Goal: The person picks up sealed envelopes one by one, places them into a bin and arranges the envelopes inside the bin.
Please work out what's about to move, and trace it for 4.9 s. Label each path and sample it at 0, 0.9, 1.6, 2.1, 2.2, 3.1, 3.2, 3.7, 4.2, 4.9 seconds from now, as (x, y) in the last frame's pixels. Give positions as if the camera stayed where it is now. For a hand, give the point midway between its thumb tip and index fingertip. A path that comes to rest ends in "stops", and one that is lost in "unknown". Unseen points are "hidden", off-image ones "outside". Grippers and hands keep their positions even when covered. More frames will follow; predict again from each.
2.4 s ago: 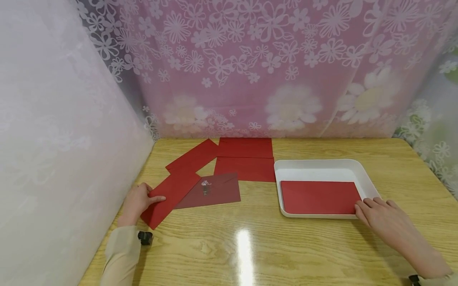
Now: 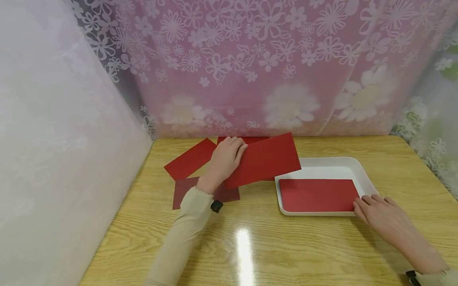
red envelope: (261, 160) (323, 164) (319, 195) stops
left hand: (251, 149) (307, 151) (307, 179) (288, 162) (278, 158) (216, 170) (213, 172) (209, 182) (212, 187) (219, 174)

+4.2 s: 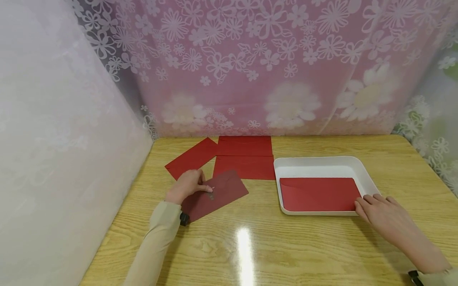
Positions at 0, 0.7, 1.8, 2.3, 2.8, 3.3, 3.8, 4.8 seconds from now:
maroon envelope with flower emblem: (213, 195) (215, 187) (250, 166) (291, 156) (324, 164) (322, 189) (319, 194) (319, 194)
left hand: (213, 186) (220, 174) (254, 152) (287, 141) (320, 152) (326, 173) (317, 169) (245, 143)

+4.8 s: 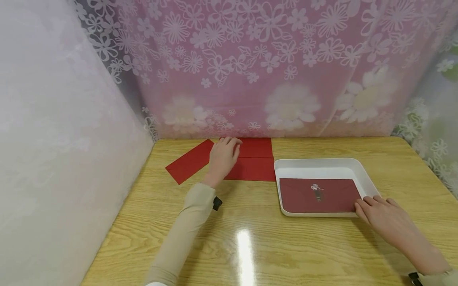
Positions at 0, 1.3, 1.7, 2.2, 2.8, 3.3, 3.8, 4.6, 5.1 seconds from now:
red envelope: (192, 160) (187, 162) (184, 169) (183, 176) (183, 176) (185, 183) (189, 183) (201, 173) (219, 168)
left hand: (246, 145) (202, 169) (197, 177) (195, 184) (182, 172) (184, 179) (186, 179) (201, 162) (219, 157)

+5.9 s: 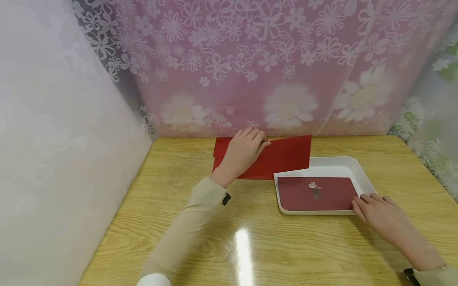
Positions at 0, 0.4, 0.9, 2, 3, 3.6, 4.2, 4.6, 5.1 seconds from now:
red envelope: (273, 157) (317, 158) (320, 188) (317, 193) stops
red envelope: (242, 169) (242, 169) (242, 169) (242, 169) (238, 171) (237, 181) (237, 185) stops
left hand: (272, 143) (308, 145) (320, 171) (270, 159) (247, 179) (246, 191) (243, 187) (232, 178) (231, 181)

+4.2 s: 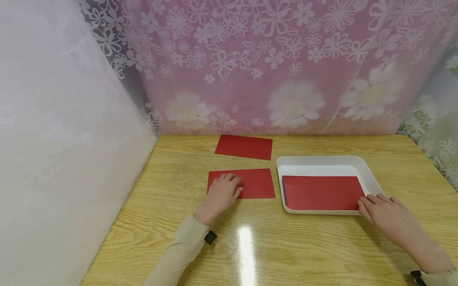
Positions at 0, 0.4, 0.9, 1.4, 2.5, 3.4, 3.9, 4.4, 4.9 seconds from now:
red envelope: (241, 184) (241, 184) (239, 184) (240, 185) (247, 165) (314, 149) (326, 184) (323, 191) (323, 192)
left hand: (247, 185) (236, 176) (235, 179) (233, 179) (244, 156) (297, 140) (319, 165) (313, 179) (295, 156)

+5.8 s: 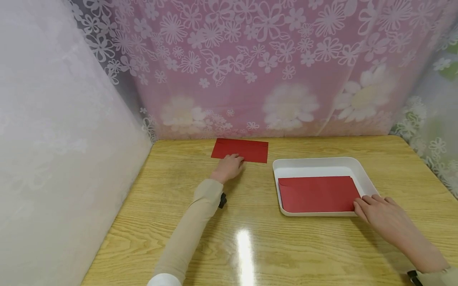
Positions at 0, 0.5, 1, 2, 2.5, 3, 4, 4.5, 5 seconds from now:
red envelope: (240, 150) (236, 155) (235, 163) (237, 180) (237, 182) (237, 183) (235, 173) (255, 157) (304, 152)
left hand: (249, 161) (247, 168) (246, 178) (245, 198) (236, 171) (232, 179) (231, 164) (247, 147) (290, 141)

